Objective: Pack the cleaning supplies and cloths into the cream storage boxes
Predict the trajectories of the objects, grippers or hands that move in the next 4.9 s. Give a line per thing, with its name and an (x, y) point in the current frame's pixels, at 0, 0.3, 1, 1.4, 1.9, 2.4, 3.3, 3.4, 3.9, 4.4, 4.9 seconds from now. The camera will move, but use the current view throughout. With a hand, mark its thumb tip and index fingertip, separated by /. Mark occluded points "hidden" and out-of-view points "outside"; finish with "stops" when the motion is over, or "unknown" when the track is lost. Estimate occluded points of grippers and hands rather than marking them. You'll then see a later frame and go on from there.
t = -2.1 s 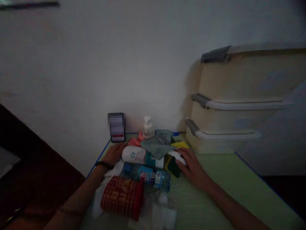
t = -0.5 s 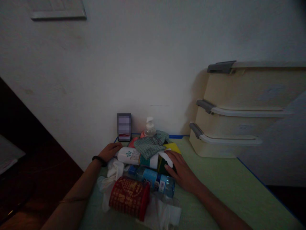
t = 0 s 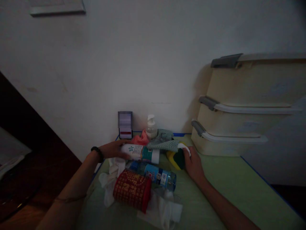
white bottle with teal label: (140, 153) (140, 153) (136, 142) (127, 141) (132, 136) (128, 140) (140, 129) (141, 129) (143, 129) stops
green checked cloth: (164, 142) (161, 142) (162, 142) (158, 148) stops
green and yellow sponge with white wipe: (178, 157) (177, 158) (178, 158) (175, 163) (168, 158) stops
left hand: (129, 156)/(133, 146) (125, 158)/(129, 148) (125, 139)/(123, 129) (128, 137)/(126, 125) (136, 151)/(136, 137) (134, 159)/(134, 144) (143, 148)/(142, 137) (144, 148)/(142, 137) (144, 148)/(140, 136) (144, 150)/(141, 138) (142, 150)/(140, 139)
right hand: (184, 148)/(182, 153) (181, 149)/(180, 154) (184, 150)/(184, 151) (178, 159)/(181, 159) (168, 157)/(164, 149) (169, 158)/(165, 152) (169, 155)/(167, 150) (170, 155)/(167, 150) (169, 155)/(167, 150) (171, 157)/(168, 150) (171, 162)/(168, 150)

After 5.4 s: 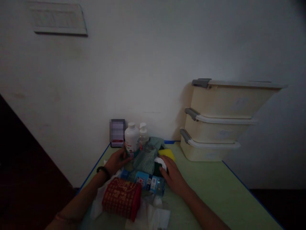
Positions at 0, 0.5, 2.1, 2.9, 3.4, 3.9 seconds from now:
cream storage box: (230, 102) (230, 102) (207, 109) (166, 141) (178, 147) (212, 189)
white box lid with gray handle: (236, 83) (236, 83) (211, 77) (170, 113) (182, 113) (213, 152)
left hand: (132, 158)/(124, 159) (151, 147)/(148, 149) (171, 64)/(185, 59) (134, 111)/(141, 110) (135, 112)/(140, 116) (167, 145)/(168, 150)
right hand: (161, 169)/(158, 158) (183, 150)/(181, 139) outside/(264, 63) (220, 115)/(194, 115) unknown

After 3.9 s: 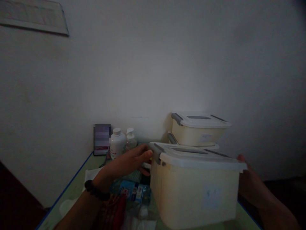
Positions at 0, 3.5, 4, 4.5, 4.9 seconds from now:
cream storage box: (196, 192) (181, 217) (151, 182) (160, 180) (163, 194)
white box lid with gray handle: (196, 155) (179, 175) (152, 146) (159, 148) (162, 156)
left hand: (152, 152)/(155, 157) (149, 163)/(147, 149) unknown
right hand: (234, 155)/(212, 163) (205, 164)/(198, 156) (182, 136)/(177, 137) (181, 139)/(175, 142) (182, 149)/(173, 146)

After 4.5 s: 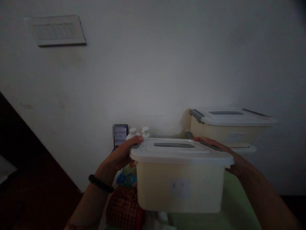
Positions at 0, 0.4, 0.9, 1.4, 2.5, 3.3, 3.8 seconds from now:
cream storage box: (181, 184) (185, 199) (186, 210) (181, 205) (176, 201) (178, 216) (166, 219)
white box lid with gray handle: (178, 148) (182, 158) (185, 166) (179, 161) (170, 157) (172, 163) (169, 170)
left hand: (144, 139)/(146, 146) (145, 151)/(143, 147) (135, 158)/(148, 138) (136, 139)/(142, 134) unknown
right hand: (205, 139)/(196, 142) (206, 151)/(194, 147) (212, 160)/(198, 146) (209, 151)/(197, 138) (220, 153)/(200, 130) (219, 157)/(200, 146) (180, 173)/(172, 152)

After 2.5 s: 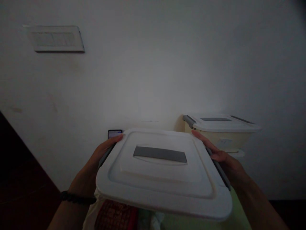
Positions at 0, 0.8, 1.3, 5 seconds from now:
cream storage box: (165, 211) (164, 226) (151, 229) (176, 167)
white box lid with gray handle: (162, 163) (161, 168) (157, 174) (222, 227)
right hand: (208, 157)/(191, 135) (208, 161)/(190, 150) (167, 176)/(161, 155) (204, 130)/(189, 133)

